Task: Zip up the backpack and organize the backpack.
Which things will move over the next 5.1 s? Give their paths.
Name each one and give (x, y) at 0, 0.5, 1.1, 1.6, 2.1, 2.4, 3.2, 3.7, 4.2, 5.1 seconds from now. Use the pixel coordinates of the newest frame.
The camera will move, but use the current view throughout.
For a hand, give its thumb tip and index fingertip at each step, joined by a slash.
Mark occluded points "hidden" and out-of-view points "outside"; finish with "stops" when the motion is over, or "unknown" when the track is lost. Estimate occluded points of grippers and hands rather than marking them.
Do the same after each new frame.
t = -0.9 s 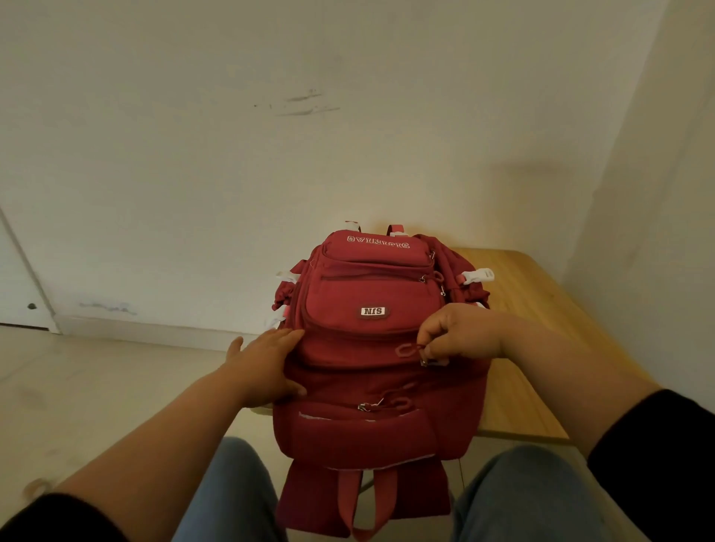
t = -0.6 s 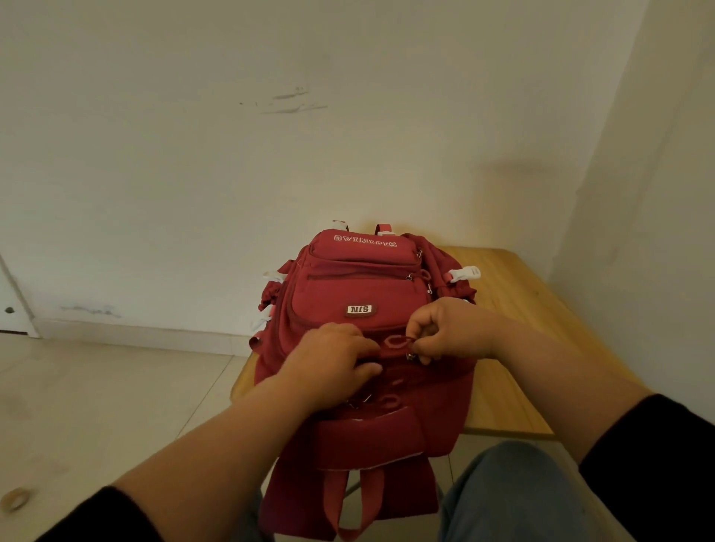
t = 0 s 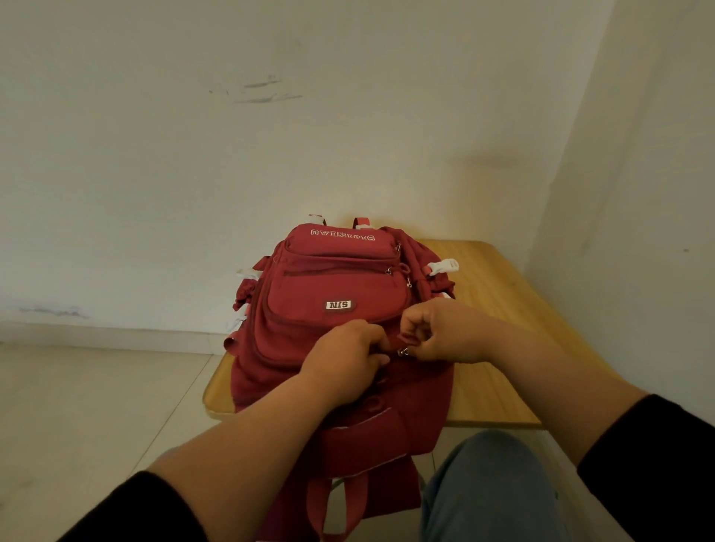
red backpack: (341, 332) (340, 333) (333, 334) (328, 337) (328, 340) (328, 339) (331, 339) (324, 339) (327, 344) (314, 338)
left hand: (387, 352)/(387, 344) (384, 371)/(381, 365) (399, 346)/(386, 349) (398, 358)/(386, 359) (397, 360)/(382, 361) (398, 360)/(384, 362) (398, 359)/(385, 360) (385, 349)/(375, 367) (331, 324)/(341, 354) (270, 285)/(284, 286)
right hand: (408, 350)/(411, 346) (422, 327)/(428, 325) (407, 329)/(408, 326) (419, 315)/(418, 316) (420, 301)/(419, 302) (419, 300)/(412, 298) (419, 287)/(415, 289) (389, 275)/(389, 260) (373, 275)/(373, 248) (355, 280)/(370, 281)

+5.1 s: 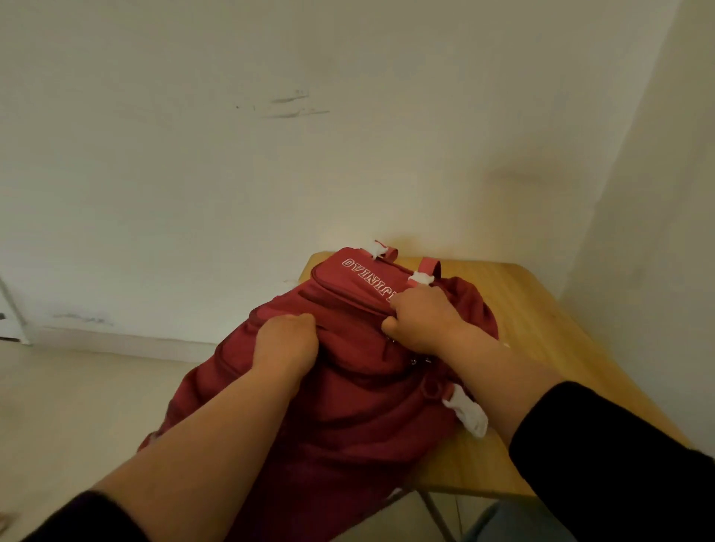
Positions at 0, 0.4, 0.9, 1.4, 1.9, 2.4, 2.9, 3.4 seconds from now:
red backpack: (338, 382) (309, 369) (308, 343) (302, 278) (378, 208) (406, 192) (414, 171) (417, 176)
left hand: (293, 321)/(307, 322) (249, 291)/(260, 306) (261, 236)/(274, 254) (338, 161)/(338, 187) (474, 191)/(458, 201) (461, 201)/(446, 207) (429, 198)/(423, 198) (415, 218)/(417, 183)
right hand: (384, 317)/(401, 318) (367, 286)/(393, 305) (408, 282)/(414, 299) (417, 293)/(403, 320) (407, 297)/(387, 318) (391, 286)/(379, 305) (395, 251)/(389, 269) (409, 245)/(389, 264)

